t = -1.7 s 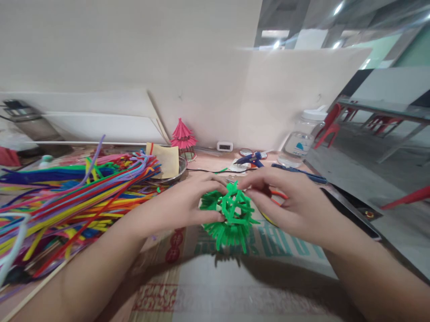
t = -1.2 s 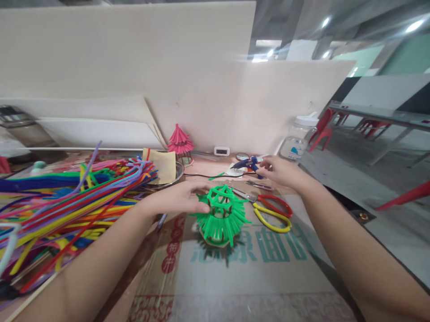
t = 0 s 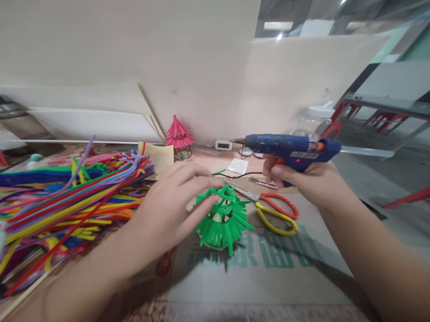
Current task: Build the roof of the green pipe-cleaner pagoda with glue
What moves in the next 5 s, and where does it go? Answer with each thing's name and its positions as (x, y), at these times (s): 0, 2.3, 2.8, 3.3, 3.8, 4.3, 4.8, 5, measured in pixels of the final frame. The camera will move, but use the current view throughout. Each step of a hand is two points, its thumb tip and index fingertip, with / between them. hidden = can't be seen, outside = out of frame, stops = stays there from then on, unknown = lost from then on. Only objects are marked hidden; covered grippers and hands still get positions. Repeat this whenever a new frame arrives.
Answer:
blue hot glue gun: (293, 150) (271, 178) (273, 180) (276, 181) (279, 182) (279, 181) (283, 183) (283, 166)
left hand: (217, 197)/(225, 189) (227, 184)/(224, 188) stops
right hand: (268, 167)/(267, 170) (259, 189)/(258, 184) (260, 192)/(256, 187) unknown

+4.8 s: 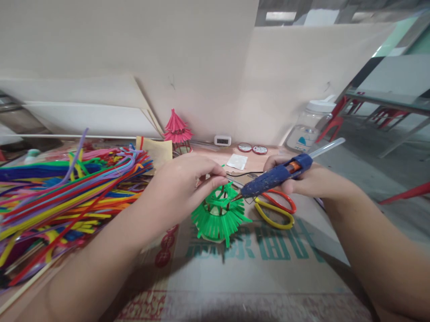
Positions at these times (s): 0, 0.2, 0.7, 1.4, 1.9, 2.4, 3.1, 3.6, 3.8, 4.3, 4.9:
green pipe-cleaner pagoda: (218, 211) (218, 212) (217, 211) (223, 217) (234, 202) stops
blue hot glue gun: (279, 175) (280, 160) (249, 151) (254, 157) stops
left hand: (223, 178)/(220, 182) (224, 178)/(221, 182) (206, 185)/(207, 154) (221, 214)/(229, 180) (233, 198)/(238, 171) (232, 201)/(231, 176) (233, 203)/(234, 179) (234, 203)/(234, 178) stops
right hand: (283, 190)/(271, 183) (276, 166)/(270, 178) (246, 156)/(248, 157) (270, 164)/(265, 163) (265, 169)/(256, 170) (256, 183)/(249, 184) (252, 184)/(248, 184) (253, 184)/(248, 188) (254, 185)/(248, 192) (263, 165)/(264, 170) (257, 187)/(246, 190)

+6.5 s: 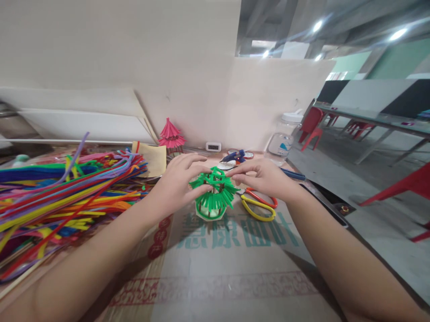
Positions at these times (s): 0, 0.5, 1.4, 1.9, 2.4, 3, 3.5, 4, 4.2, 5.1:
green pipe-cleaner pagoda: (213, 192) (213, 192) (212, 193) (212, 193) (211, 194) (211, 196) (210, 199) (212, 209) (214, 209) (216, 207)
left hand: (212, 187)/(213, 171) (213, 188)/(212, 166) (196, 163)/(190, 177) (203, 170)/(206, 169) (204, 168)/(204, 184) (207, 175)/(202, 173) (207, 180)/(207, 170) (211, 192)/(203, 202) (215, 194)/(206, 203) (216, 191)/(210, 199)
right hand: (233, 177)/(225, 177) (245, 157)/(241, 155) (245, 162)/(242, 165) (229, 180)/(226, 183) (222, 188)/(219, 190) (222, 191)/(221, 195) (223, 189)/(220, 194) (224, 184)/(217, 190) stops

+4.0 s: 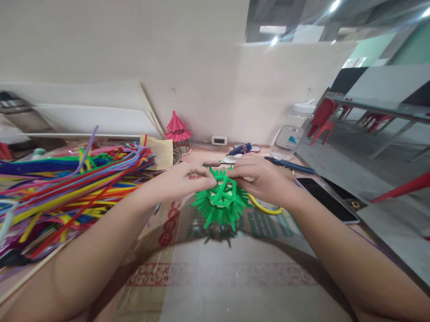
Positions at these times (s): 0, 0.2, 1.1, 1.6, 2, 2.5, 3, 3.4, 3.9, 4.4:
green pipe-cleaner pagoda: (220, 199) (222, 199) (224, 198) (222, 186) (220, 188) (223, 187) (224, 189) (225, 189) (218, 183) (208, 189)
left hand: (219, 183)/(211, 193) (222, 185)/(213, 194) (224, 182)/(217, 190) (197, 149)/(198, 157) (213, 163)/(212, 160) (220, 181)/(218, 181) (223, 185)/(219, 193) (226, 184)/(222, 193) (187, 144)/(180, 153) (168, 144)/(164, 149)
right hand: (231, 175)/(224, 181) (234, 175)/(225, 182) (234, 175)/(225, 181) (233, 172)/(228, 175) (234, 176)/(229, 177) (235, 174)/(227, 176) (234, 175)/(228, 178) (232, 175)/(226, 179) (230, 171)/(227, 174) (258, 146)/(254, 149)

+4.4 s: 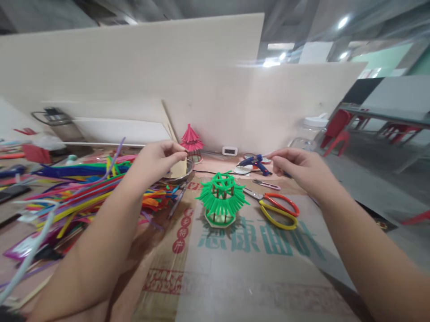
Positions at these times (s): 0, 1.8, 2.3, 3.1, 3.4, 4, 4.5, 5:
short green pipe-cleaner piece: hidden (277, 150) (264, 156) (228, 169) (225, 173) stops
right hand: (271, 159)/(267, 161) (281, 160)/(282, 160) (270, 161)/(266, 170) (239, 170)/(238, 172) (233, 175)/(233, 178) (235, 184)/(234, 185) stops

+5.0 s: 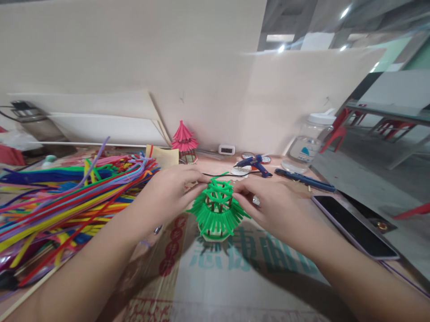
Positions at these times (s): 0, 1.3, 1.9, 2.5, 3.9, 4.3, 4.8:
left hand: (208, 184)/(211, 185) (207, 187)/(214, 188) (208, 187)/(211, 187) (207, 202)/(215, 180) (212, 208)/(216, 185) (204, 202)/(215, 180) (220, 188)/(222, 187)
right hand: (236, 196)/(234, 199) (238, 196)/(233, 199) (242, 191)/(236, 190) (261, 174)/(259, 179) (251, 207)/(248, 201) (250, 193)/(252, 195) (236, 194)/(228, 192)

